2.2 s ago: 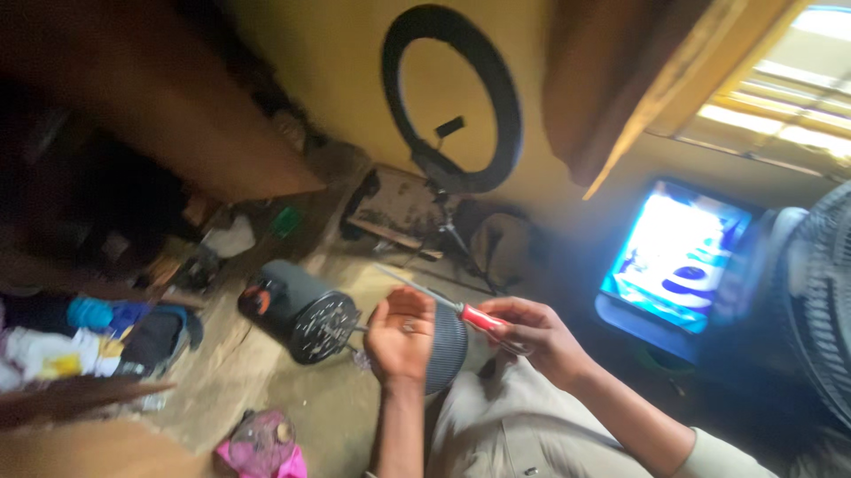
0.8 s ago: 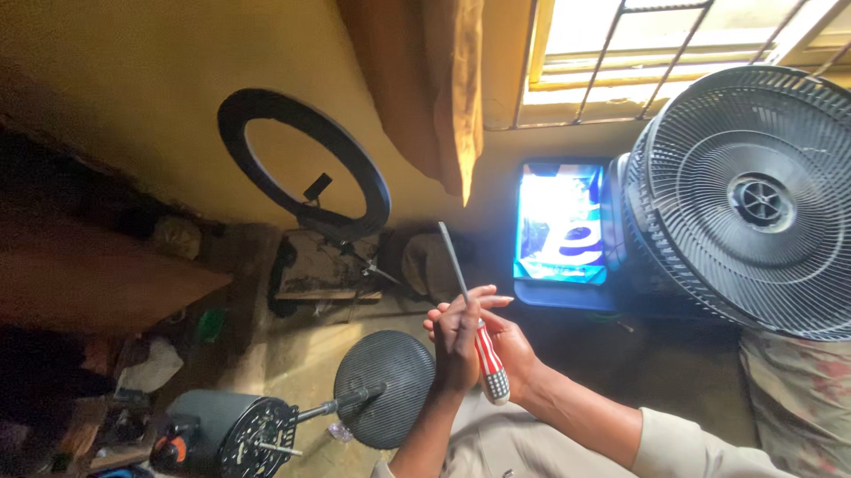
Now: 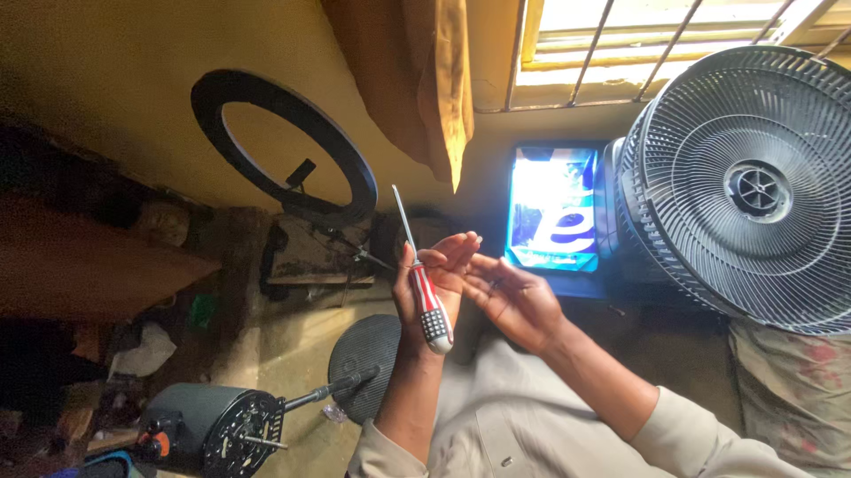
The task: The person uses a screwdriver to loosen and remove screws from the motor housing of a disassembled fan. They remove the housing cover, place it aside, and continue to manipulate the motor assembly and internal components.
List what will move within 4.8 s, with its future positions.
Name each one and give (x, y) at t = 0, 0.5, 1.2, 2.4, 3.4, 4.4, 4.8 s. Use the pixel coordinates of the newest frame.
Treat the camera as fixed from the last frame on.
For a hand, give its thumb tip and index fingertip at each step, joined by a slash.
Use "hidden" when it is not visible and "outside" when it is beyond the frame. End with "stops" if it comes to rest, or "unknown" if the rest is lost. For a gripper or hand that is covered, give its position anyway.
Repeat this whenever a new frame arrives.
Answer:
screwdriver with red and white handle: (420, 271) (377, 334) (338, 388) (390, 379) outside outside outside
round black perforated motor cover: (246, 434) (246, 434) (246, 434) (246, 434) (260, 456) outside outside
left hand: (406, 245)/(440, 263) (362, 317)/(389, 325) (331, 385)/(359, 383) (370, 374)/(399, 368) outside (290, 472)/(296, 451) (299, 470)/(298, 461)
right hand: (505, 261)/(475, 261) (551, 208)/(552, 211) (550, 146)/(551, 150) (409, 369)/(410, 370) (317, 401)/(295, 385) (284, 422)/(260, 429) (275, 450)/outside

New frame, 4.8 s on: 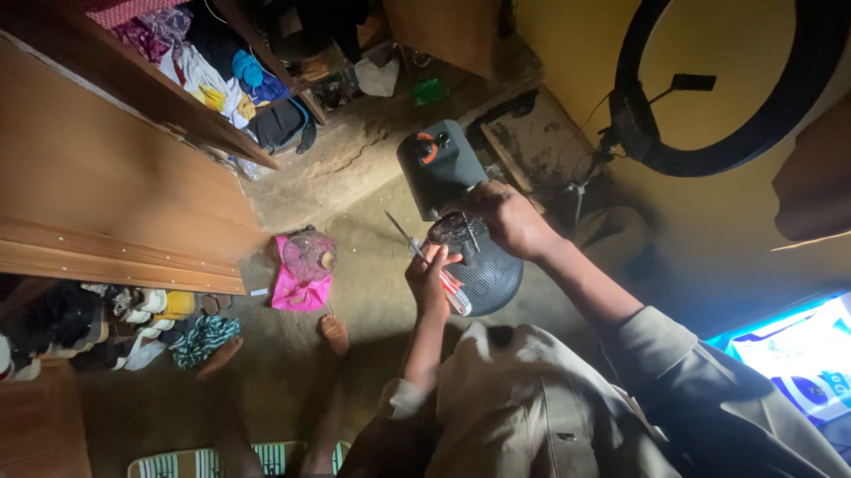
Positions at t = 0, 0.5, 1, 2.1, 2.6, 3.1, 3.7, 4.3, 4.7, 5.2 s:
screwdriver with red and white handle: (431, 266) (437, 264) (439, 268) (464, 286) (613, 293) (693, 349) (636, 337) (512, 298) (466, 303) (529, 275)
black fan motor on its stand: (443, 170) (443, 170) (443, 170) (443, 170) (443, 170) (443, 170) (443, 170) (443, 170) (443, 170) (446, 199)
round black perforated motor cover: (459, 231) (463, 229) (462, 226) (543, 270) (716, 335) outside outside hidden hidden hidden
left hand: (444, 248)/(443, 243) (455, 251)/(447, 245) (455, 259)/(449, 246) (464, 270)/(482, 265) (646, 297)/(648, 290) (723, 361)/(726, 366) (665, 338)/(666, 340) (510, 271)/(538, 294) (457, 304)/(468, 285) (429, 192)/(421, 162)
right hand: (489, 222)/(452, 205) (478, 252)/(484, 247) (476, 247)/(471, 254) (578, 282)/(569, 262) (756, 372)/(745, 350) outside outside (566, 328)/(559, 301) (486, 346)/(474, 317) (531, 320)/(525, 303)

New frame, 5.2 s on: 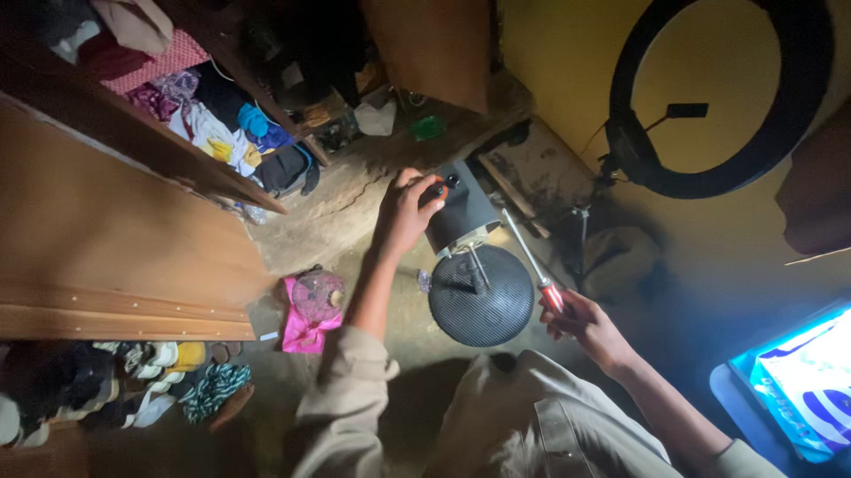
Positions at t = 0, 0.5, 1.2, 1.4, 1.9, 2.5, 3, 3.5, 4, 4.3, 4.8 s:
screwdriver with red and white handle: (543, 276) (553, 283) (544, 276) (541, 293) (677, 318) (659, 293) (603, 291) (576, 304) (536, 307) (547, 253) (476, 166)
left hand: (440, 202)/(431, 174) (450, 194)/(441, 169) (523, 265)/(550, 274) (550, 284)/(553, 296) (703, 322)/(667, 339) (672, 286)/(667, 321) (607, 285)/(614, 315) (584, 298)/(597, 315) (549, 304)/(551, 308) (462, 273)/(462, 267) (461, 205)/(395, 197)
right hand: (548, 321)/(541, 304) (557, 323)/(551, 310) (558, 330)/(551, 297) (568, 322)/(554, 317) (639, 305)/(622, 294) (740, 312)/(742, 309) outside (754, 292)/(771, 281) (537, 337)/(526, 325) (526, 282)/(521, 275) (463, 186)/(480, 202)

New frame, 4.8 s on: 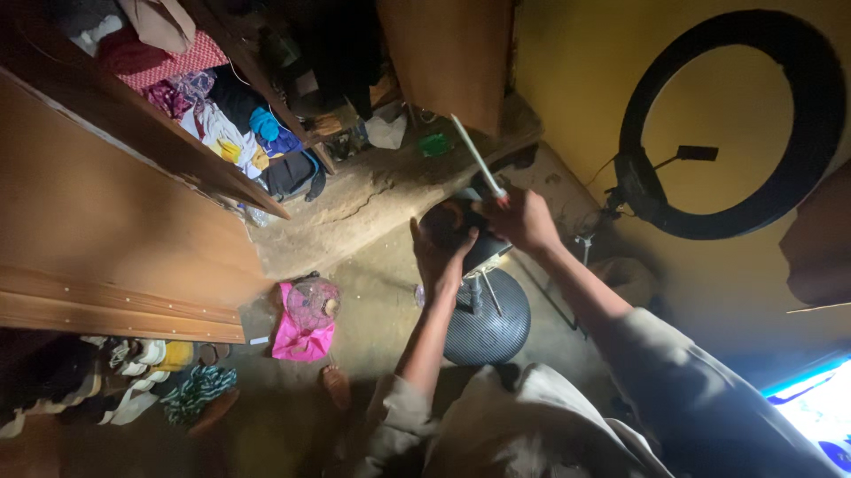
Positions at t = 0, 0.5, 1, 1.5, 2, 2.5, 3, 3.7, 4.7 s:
screwdriver with red and white handle: (496, 190) (487, 165) (492, 163) (493, 166) (489, 164) (497, 142) (525, 192) (534, 275) (539, 242)
left hand: (477, 228)/(410, 213) (475, 233)/(429, 228) (472, 230)/(434, 224) (474, 234)/(431, 228) (473, 232)/(434, 225) (467, 233)/(429, 230) (466, 229)/(426, 228) (450, 234)/(414, 226) (475, 243)/(434, 201)
right hand: (481, 209)/(496, 226) (475, 192)/(480, 198) (476, 193)/(483, 199) (478, 195)/(480, 198) (474, 197)/(479, 201) (477, 171)/(480, 181) (514, 210)/(512, 216) (511, 290)/(510, 294) (516, 245)/(517, 241)

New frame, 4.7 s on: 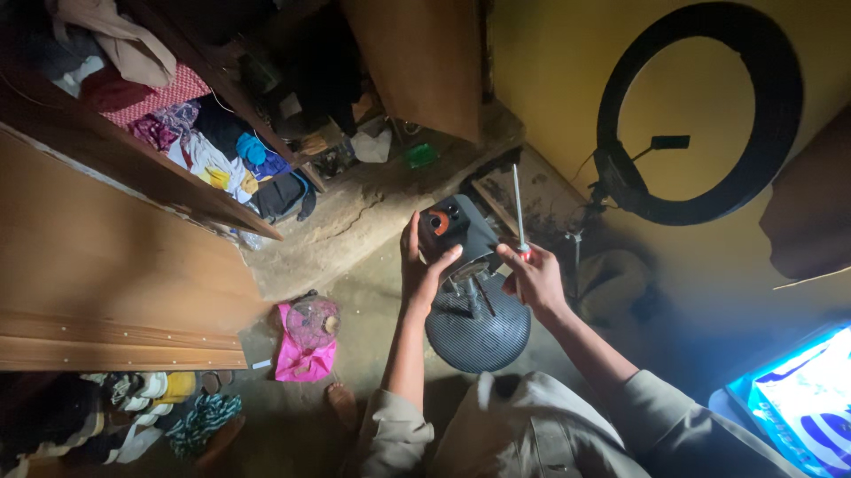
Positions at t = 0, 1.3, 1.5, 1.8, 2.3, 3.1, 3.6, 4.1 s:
screwdriver with red and white handle: (521, 242) (515, 286) (513, 284) (518, 271) (520, 221) (485, 221) (446, 206) (444, 201)
black fan motor on its stand: (459, 236) (458, 243) (458, 244) (456, 243) (439, 249) (406, 248) (389, 274) (436, 295)
left hand: (459, 248)/(416, 211) (432, 224)/(428, 218) (434, 224)/(434, 219) (429, 224)/(428, 219) (413, 250)/(412, 247) (378, 249)/(372, 248) (359, 284)/(352, 286) (430, 312)/(424, 312)
right hand: (499, 247)/(500, 243) (490, 308)/(488, 301) (490, 309)/(486, 303) (498, 299)/(494, 293) (508, 249)/(505, 248) (468, 248)/(469, 252) (443, 238)/(444, 240) (448, 217)/(450, 221)

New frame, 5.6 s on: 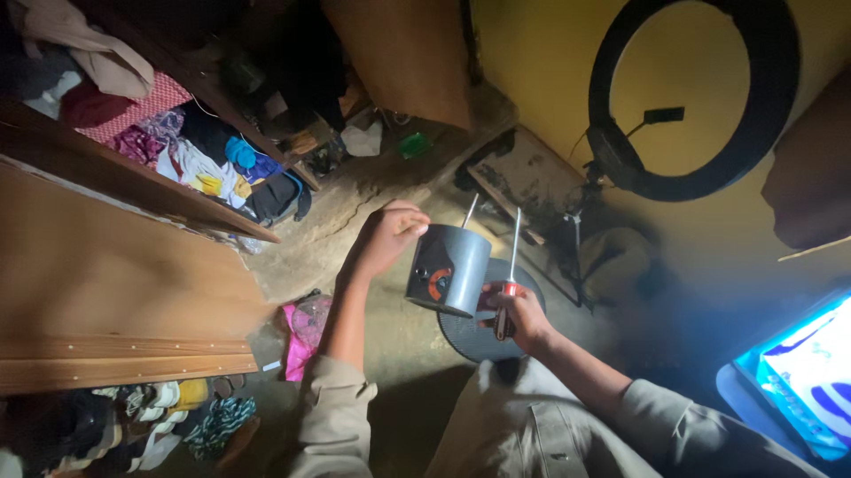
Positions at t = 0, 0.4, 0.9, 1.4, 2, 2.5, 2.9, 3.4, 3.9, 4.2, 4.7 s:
screwdriver with red and white handle: (511, 279) (502, 279) (512, 280) (488, 262) (463, 236) (495, 242) (525, 247) (568, 255) (570, 281) (565, 267) (554, 216)
black fan motor on its stand: (448, 270) (443, 272) (443, 274) (443, 274) (438, 270) (469, 261) (483, 295) (476, 272) (494, 282) (495, 280) (473, 195)
left hand: (427, 229)/(427, 220) (450, 220)/(455, 205) (443, 284)/(428, 280) (447, 292)/(437, 281) (450, 285)/(437, 283) (487, 250)/(474, 255) (496, 278)/(484, 280) (411, 244)/(428, 226) (437, 275)/(449, 273) (436, 277)/(445, 283) (450, 234)/(452, 245)
right hand: (491, 299)/(482, 291) (486, 296)/(474, 280) (494, 297)/(483, 281) (476, 278)/(468, 272) (463, 261)/(453, 264) (461, 250)/(457, 251) (474, 282)/(469, 278) (552, 277)/(551, 277) (547, 296)/(541, 279) (544, 286)/(538, 278) (533, 241)/(529, 221)

